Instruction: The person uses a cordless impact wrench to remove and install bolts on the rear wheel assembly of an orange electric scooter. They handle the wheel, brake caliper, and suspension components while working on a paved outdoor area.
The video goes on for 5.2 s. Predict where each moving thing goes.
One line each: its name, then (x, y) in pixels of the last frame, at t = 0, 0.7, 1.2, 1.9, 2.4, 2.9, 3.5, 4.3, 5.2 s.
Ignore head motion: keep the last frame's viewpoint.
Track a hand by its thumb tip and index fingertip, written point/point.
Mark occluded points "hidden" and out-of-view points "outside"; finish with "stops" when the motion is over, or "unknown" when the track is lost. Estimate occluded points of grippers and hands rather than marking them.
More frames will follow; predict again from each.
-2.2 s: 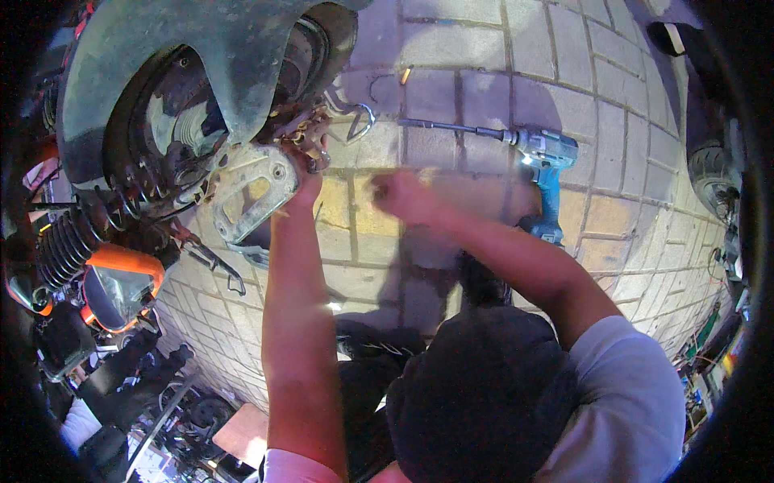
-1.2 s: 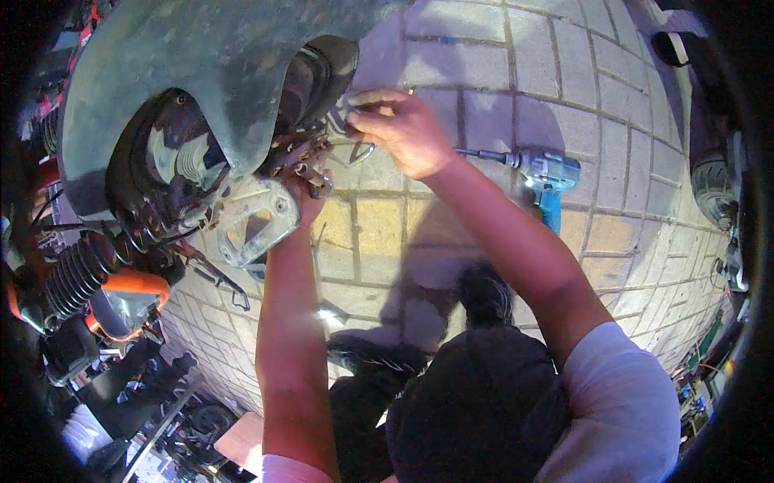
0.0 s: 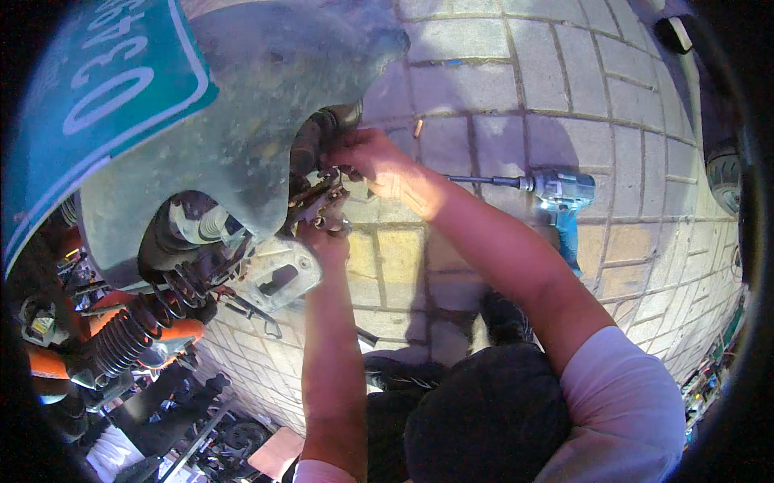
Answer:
left hand: (305, 205)/(317, 194) (310, 214)/(317, 197) (298, 216)/(313, 197) (307, 215)/(320, 198) (304, 217)/(313, 199) (305, 217)/(319, 200) (296, 218)/(318, 195) (308, 213)/(322, 194) (311, 209)/(324, 193)
right hand: (324, 161)/(323, 156) (322, 171)/(320, 165) (323, 171)/(321, 172) (329, 183)/(324, 174) (329, 176)/(326, 178) (327, 174)/(322, 174) (327, 174)/(324, 174) (345, 186)/(332, 173) (341, 189)/(331, 169)

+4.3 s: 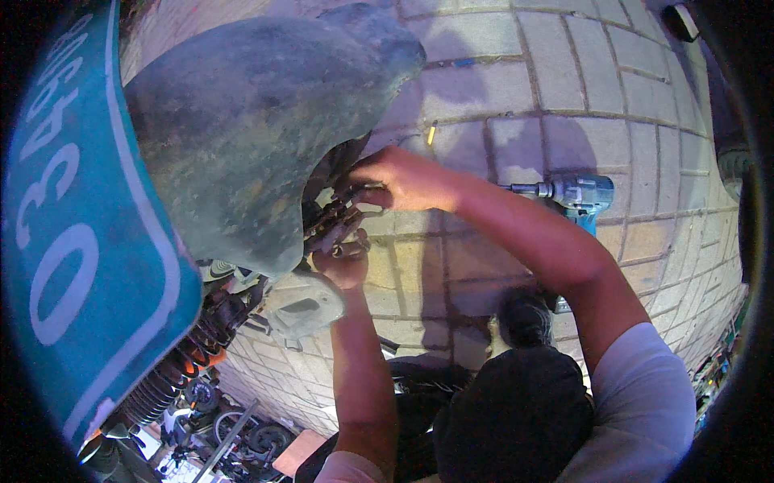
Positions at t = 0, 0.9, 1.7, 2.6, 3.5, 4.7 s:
left hand: (322, 229)/(335, 208) (325, 226)/(337, 207) (316, 232)/(337, 208) (351, 347)/(348, 346) (404, 272)/(390, 257) (314, 217)/(337, 195)
right hand: (360, 202)/(345, 190) (356, 205)/(343, 184) (354, 206)/(343, 188) (391, 325)/(390, 316) (405, 234)/(399, 222) (366, 185)/(359, 185)

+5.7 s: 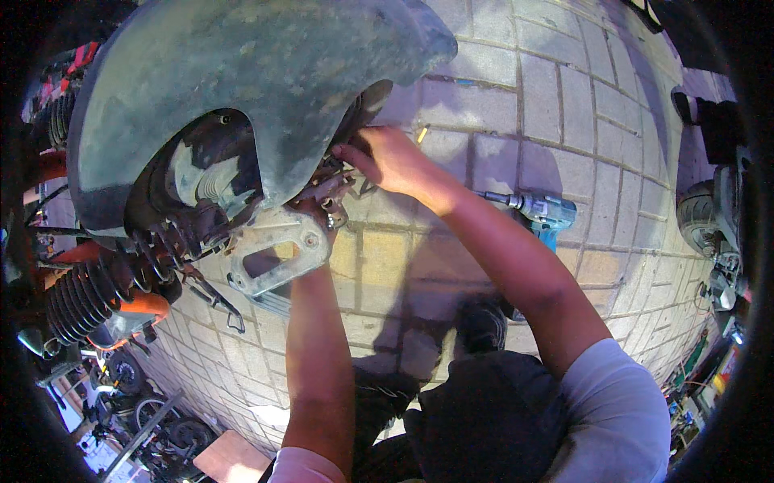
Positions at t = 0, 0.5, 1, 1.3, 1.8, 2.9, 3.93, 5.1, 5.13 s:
blue cordless impact wrench: (548, 219) (548, 219) (548, 219) (551, 220) (519, 270) (480, 295) (488, 302) (475, 124) (477, 125)
long socket extension bar: (495, 197) (495, 197) (495, 197) (473, 174) (391, 312) (392, 348) stops
short chrome socket: (327, 340) (327, 340) (327, 340) (327, 340) (327, 340) (363, 304) (392, 301) (373, 142) (375, 142)
left hand: (294, 187)/(317, 167) (290, 188)/(313, 166) (317, 225)/(321, 215) (442, 265)/(435, 246) (464, 306)/(450, 284) (331, 302)/(346, 292) (369, 266)/(376, 285) (296, 191)/(322, 171) (296, 190)/(324, 171)
right hand: (346, 152)/(353, 146) (351, 155)/(353, 146) (474, 198)/(486, 202) (535, 243)/(541, 231) (527, 304)/(517, 273) (479, 329)/(468, 296) (487, 285)/(463, 270) (465, 149)/(455, 147) (468, 151)/(460, 148)

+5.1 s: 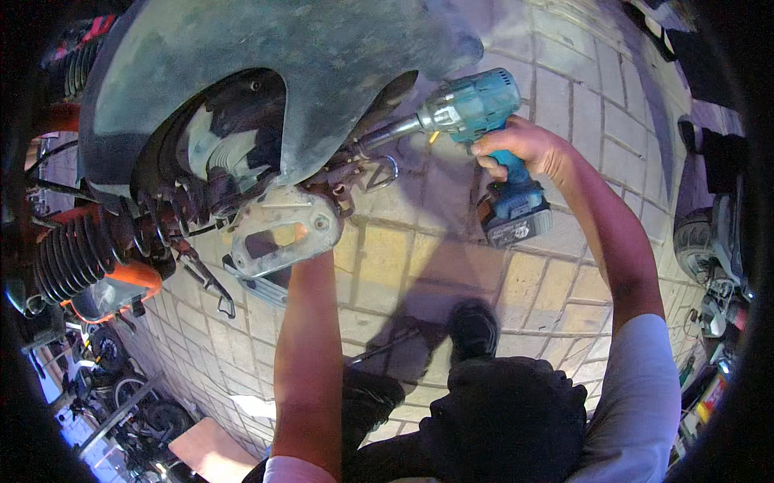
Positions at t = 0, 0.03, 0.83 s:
left hand: (304, 176)/(332, 160) (305, 176)/(333, 160) (290, 178)/(307, 161)

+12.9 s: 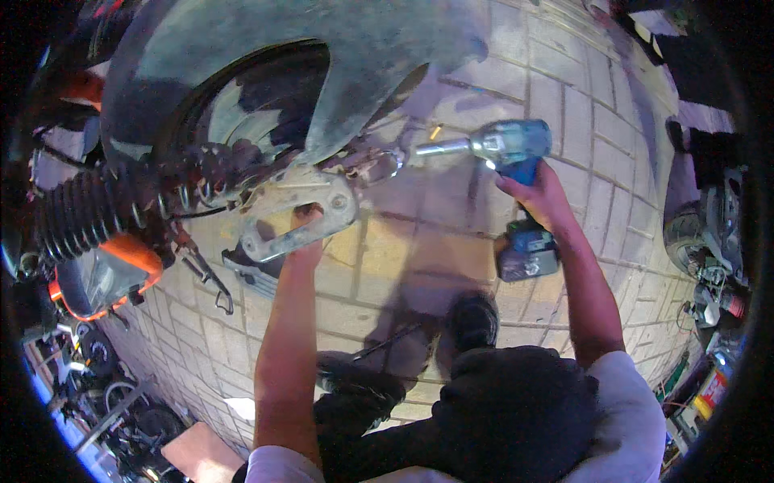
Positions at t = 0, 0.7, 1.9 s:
blue cordless impact wrench: (518, 163) (524, 245) (524, 245)
short chrome socket: (441, 149) (477, 239) (477, 239)
left hand: (325, 210)/(328, 201) (276, 278)/(265, 287) (252, 244)/(260, 234)
right hand: (503, 184)/(514, 165) (393, 280)/(398, 258) (351, 164)/(364, 131)

